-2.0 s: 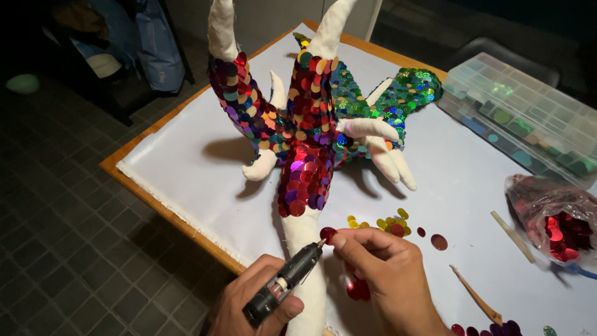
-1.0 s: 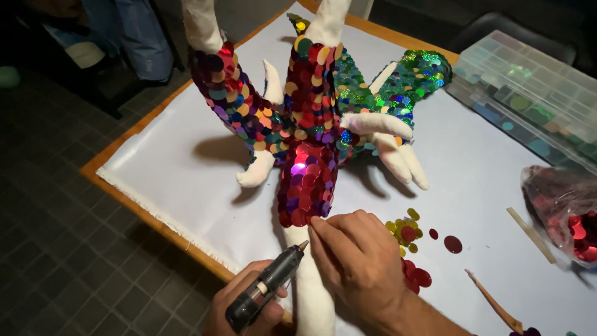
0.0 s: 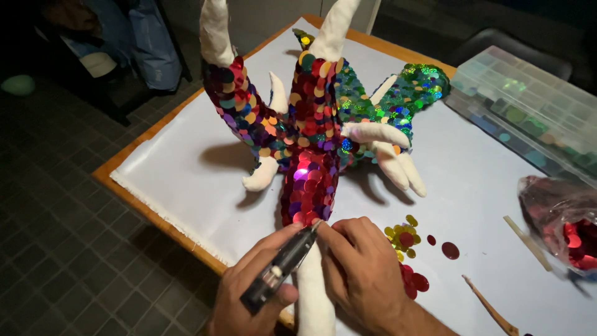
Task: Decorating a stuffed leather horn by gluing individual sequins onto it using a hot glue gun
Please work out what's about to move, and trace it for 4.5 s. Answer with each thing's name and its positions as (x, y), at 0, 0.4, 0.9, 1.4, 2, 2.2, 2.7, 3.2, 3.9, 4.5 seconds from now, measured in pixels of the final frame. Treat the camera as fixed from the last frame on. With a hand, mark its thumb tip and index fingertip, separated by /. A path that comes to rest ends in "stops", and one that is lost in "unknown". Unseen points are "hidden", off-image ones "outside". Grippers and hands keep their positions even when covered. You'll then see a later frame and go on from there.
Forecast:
black hot glue gun: (279, 268) (278, 263) (275, 265) (266, 271) (261, 289) (273, 293) (281, 297) (292, 295) (299, 291) (298, 293)
red sequin: hidden hidden hidden hidden (421, 276) (422, 274) (430, 264) (367, 246) (339, 250) (340, 246)
left hand: (292, 295)/(298, 234) (291, 283)/(299, 250) (286, 283)/(296, 231) (276, 293)/(288, 247) (269, 308)/(284, 294) (277, 304)/(296, 298) (297, 315)/(302, 300) (306, 321)/(311, 300) (318, 310)/(309, 301) (318, 311)/(304, 304)
right hand: (324, 242)/(316, 223) (328, 245)/(316, 220) (331, 245)/(319, 220) (366, 233)/(355, 199) (431, 283)/(422, 274) (422, 291)/(417, 268) (427, 276)/(427, 259) (377, 248)/(368, 254) (345, 254)/(341, 257) (349, 249)/(342, 252)

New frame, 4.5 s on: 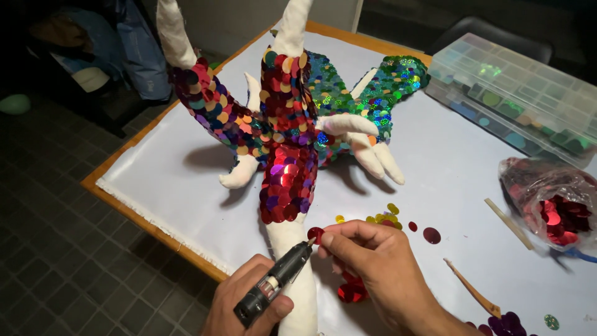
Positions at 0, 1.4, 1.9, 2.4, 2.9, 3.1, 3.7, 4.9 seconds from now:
black hot glue gun: (273, 282) (255, 270) (253, 272) (297, 311) (276, 303) (274, 292) (257, 248) (281, 287)
red sequin: (315, 235) (298, 215) hidden hidden hidden hidden hidden hidden
red sequin: hidden hidden hidden (409, 260) (397, 245) (380, 249) (310, 277) (324, 243)
left hand: (290, 297)/(282, 293) (268, 284)/(278, 272) (267, 289)/(271, 269) (305, 324)/(317, 300) (281, 320)/(298, 299) (297, 312)/(300, 288) (301, 271)/(293, 262) (304, 309)/(296, 288)
right hand: (323, 237)/(317, 241) (317, 233)/(300, 216) (393, 209)/(371, 187) (398, 276)/(396, 258) (398, 244)/(393, 245) (379, 251)/(366, 252) (324, 290)/(317, 280) (333, 246)/(328, 248)

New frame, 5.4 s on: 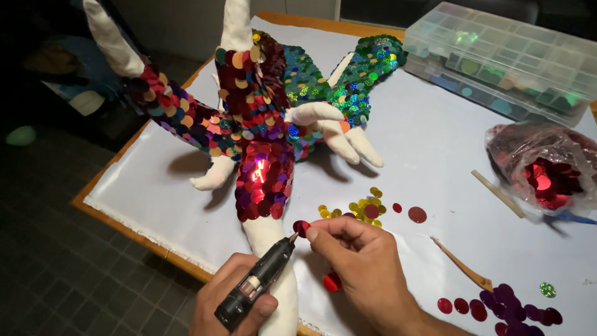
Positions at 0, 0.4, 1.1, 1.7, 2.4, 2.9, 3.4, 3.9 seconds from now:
black hot glue gun: (255, 281) (253, 278) (260, 279) (243, 276) (242, 278) (241, 278) stops
red sequin: (301, 229) (299, 230) (302, 229) (289, 203) (285, 212) (285, 211) (280, 210) (274, 215)
left hand: (273, 296)/(273, 284) (270, 294)/(271, 282) (276, 295)/(274, 283) (262, 287)/(259, 291) (261, 283)/(262, 292) (260, 284)/(262, 292) (261, 289)/(261, 290) (250, 294)/(261, 279)
right hand: (310, 229)/(305, 234) (308, 231)/(303, 236) (312, 233)/(307, 232) (297, 215)/(292, 215) (289, 220)/(280, 211) (314, 234)/(285, 211) (309, 238)/(278, 213) (306, 241)/(273, 221)

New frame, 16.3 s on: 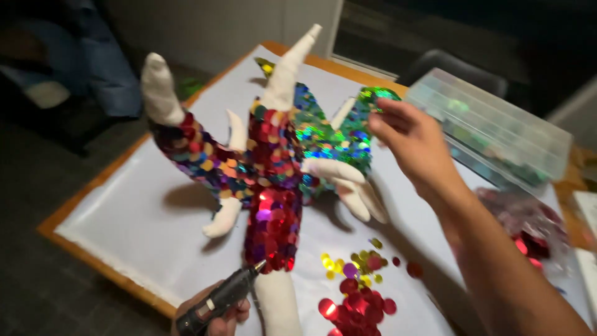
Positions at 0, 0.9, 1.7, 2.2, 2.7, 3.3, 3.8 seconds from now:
black hot glue gun: (217, 301) outside (242, 315) (217, 318) outside outside outside
red sequin: hidden (353, 295) (285, 329) (263, 323) (262, 289) stops
left hand: (222, 318)/(225, 282) outside (280, 335)/(275, 324) (265, 322)/(264, 322) outside outside outside
right hand: (371, 121)/(375, 103) (357, 302)/(354, 290) (293, 332)/outside outside/(264, 335) (272, 290)/(270, 294) (273, 295)/(271, 293) (270, 297)/(269, 295)

